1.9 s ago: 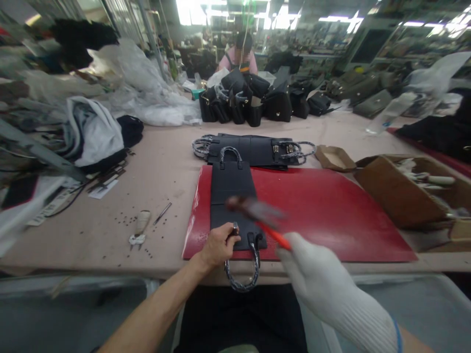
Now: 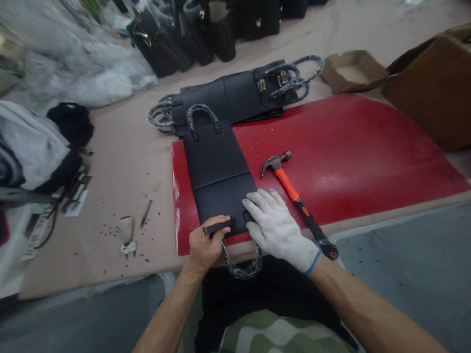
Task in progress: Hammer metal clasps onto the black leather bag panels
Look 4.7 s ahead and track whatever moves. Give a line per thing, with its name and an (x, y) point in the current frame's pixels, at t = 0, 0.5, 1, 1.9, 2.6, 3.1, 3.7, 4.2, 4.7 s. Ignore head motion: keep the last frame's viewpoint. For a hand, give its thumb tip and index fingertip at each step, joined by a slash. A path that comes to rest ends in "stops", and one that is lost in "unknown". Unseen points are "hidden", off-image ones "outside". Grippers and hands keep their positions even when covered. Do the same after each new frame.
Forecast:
claw hammer with orange handle: (296, 198) (296, 198) (296, 198) (295, 195) (330, 209) (400, 219) (295, 195) (304, 202) (304, 202)
flat metal chisel punch: (217, 227) (220, 226) (223, 222) (229, 215) (230, 214) (231, 213) (230, 215) (194, 206) (153, 213)
left hand: (226, 224)/(226, 223) (228, 223)/(229, 221) (230, 221)/(232, 218) (232, 220)/(236, 217) (233, 220)/(236, 219) (234, 220)/(237, 219) (233, 220)/(236, 220) (205, 209)/(206, 205) (154, 222)/(154, 224)
right hand: (249, 221)/(242, 203) (249, 221)/(243, 203) (250, 222)/(243, 203) (303, 207)/(306, 193) (318, 233)/(298, 224) (332, 262)/(321, 245) (292, 206)/(293, 193) (246, 228)/(240, 207) (248, 225)/(241, 204)

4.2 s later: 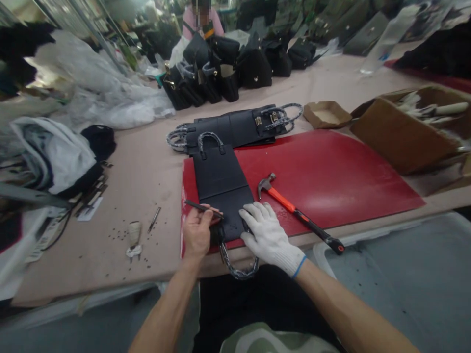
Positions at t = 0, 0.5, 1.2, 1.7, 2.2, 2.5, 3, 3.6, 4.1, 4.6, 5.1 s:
claw hammer with orange handle: (292, 209) (292, 209) (292, 209) (292, 209) (292, 209) (292, 209) (292, 209) (293, 212) (295, 203) (298, 218) (301, 229)
flat metal chisel punch: (203, 208) (161, 218) (159, 228) stops
thin round metal punch: (155, 219) (155, 219) (154, 205) (218, 215) (217, 218) (218, 219) (228, 220) (231, 224) stops
left hand: (212, 211)/(212, 209) (161, 226)/(160, 229) (155, 212)/(154, 212) (221, 215)/(220, 213) (218, 216)/(218, 216) (219, 216)/(218, 217) (228, 221)/(233, 222) (231, 225)/(236, 225) stops
right hand: (245, 232)/(240, 213) (246, 229)/(241, 211) (245, 231)/(240, 211) (244, 231)/(240, 212) (244, 232)/(240, 212) (244, 232)/(240, 212) (243, 232)/(240, 213) (297, 217)/(298, 211) (290, 215)/(286, 225) unknown

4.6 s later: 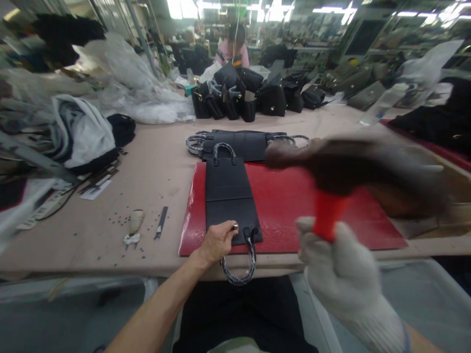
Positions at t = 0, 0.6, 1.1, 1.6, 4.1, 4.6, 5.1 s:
claw hammer with orange handle: (300, 233) (299, 246) (311, 223) stops
thin round metal punch: (235, 227) (235, 229) (235, 230) (181, 203) (184, 214) stops
left hand: (234, 231)/(238, 234) (234, 231)/(238, 235) (235, 233)/(241, 234) (184, 207)/(184, 209) (225, 249)/(236, 241) (231, 226)/(244, 221) (250, 189)/(252, 187)

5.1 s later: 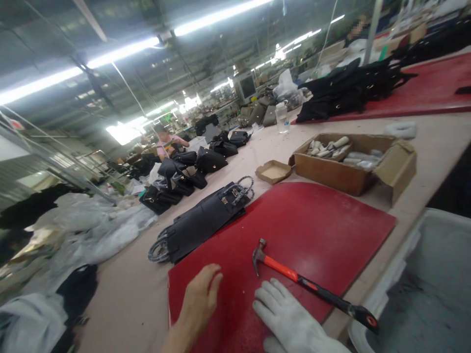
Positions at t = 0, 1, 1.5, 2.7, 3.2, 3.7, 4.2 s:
black leather bag panel with clasp: (202, 223) (204, 231) (196, 289) (209, 294) (213, 291) stops
black leather bag panel with clasp: hidden (222, 212) (223, 237) stops
left hand: (218, 276)/(222, 269) (235, 238)/(240, 239) outside outside outside outside outside
right hand: (263, 344)/(251, 311) (265, 318)/(253, 300) (268, 319)/(259, 314) outside/(236, 333) (247, 349)/(236, 327) outside/(236, 332) (248, 352)/(236, 329)

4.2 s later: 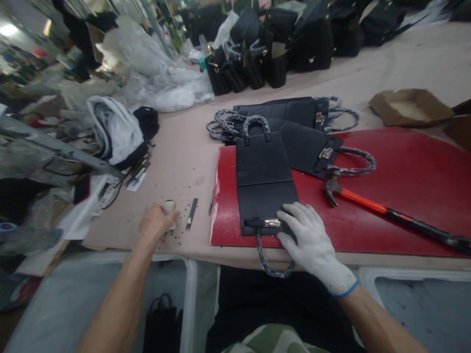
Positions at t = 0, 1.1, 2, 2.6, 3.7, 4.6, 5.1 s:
claw hammer with orange handle: (384, 211) (384, 211) (384, 211) (384, 211) (395, 248) (346, 252) (354, 210)
punch tool wrapped in white tape: (169, 212) (214, 224) (232, 212) (234, 211) (241, 216) stops
left hand: (176, 211)/(166, 213) (225, 227)/(224, 221) (243, 218)/(241, 214) (243, 217)/(242, 214) (247, 221)/(249, 216) (246, 221)/(249, 215) (250, 222)/(253, 215)
right hand: (282, 230)/(278, 214) (282, 231)/(278, 214) (281, 232)/(277, 215) (284, 235)/(280, 216) (392, 250)/(389, 256) (338, 254)/(335, 266) (330, 236)/(325, 242)

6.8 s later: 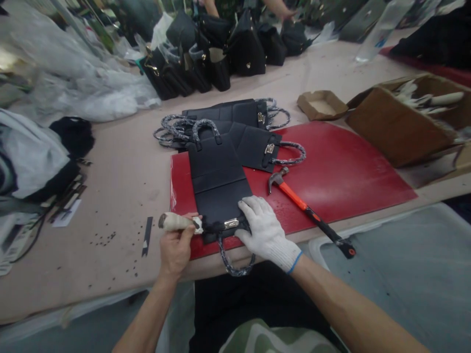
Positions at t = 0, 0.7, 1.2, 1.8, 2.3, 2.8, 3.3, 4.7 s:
punch tool wrapped in white tape: hidden (227, 212) (230, 213) (231, 209) (234, 212) (240, 211) (239, 213) (231, 213)
right hand: (239, 230)/(239, 205) (260, 224)/(257, 210) (260, 223)/(257, 210) (263, 224)/(257, 213) (293, 221)/(285, 220) (308, 218)/(308, 208) (311, 215)/(310, 208) (308, 216)/(309, 209)

